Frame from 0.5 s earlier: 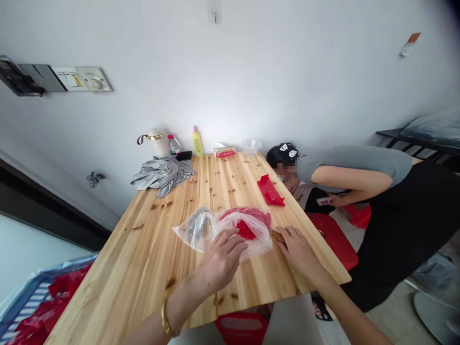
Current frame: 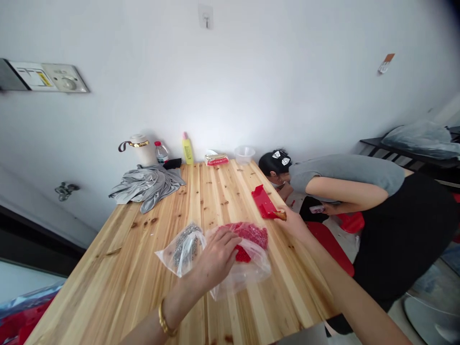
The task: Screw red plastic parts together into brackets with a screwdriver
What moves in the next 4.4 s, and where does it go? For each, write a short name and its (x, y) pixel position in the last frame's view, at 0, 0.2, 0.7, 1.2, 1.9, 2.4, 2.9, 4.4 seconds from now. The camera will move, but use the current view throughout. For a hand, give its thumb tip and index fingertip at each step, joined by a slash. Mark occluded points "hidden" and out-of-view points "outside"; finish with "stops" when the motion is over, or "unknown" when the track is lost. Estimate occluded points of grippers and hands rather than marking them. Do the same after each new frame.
screwdriver with orange and black handle: (281, 215) (261, 206) (257, 226) (269, 290) (249, 294) (243, 293) (241, 293) hidden
red plastic bracket plate: (264, 203) (254, 199) (207, 209) stops
left hand: (234, 248)/(243, 242) (223, 256)/(234, 246) (236, 264)/(241, 263) (241, 259)/(242, 263) (218, 268)/(222, 270) (217, 274)/(222, 277) (214, 275)/(218, 276) (201, 258)/(197, 266)
right hand: (280, 218)/(278, 213) (257, 208)/(258, 210) (249, 227)/(252, 222) (271, 285)/(265, 286) (241, 295)/(238, 284) (236, 294)/(234, 284) (235, 297)/(233, 284) unknown

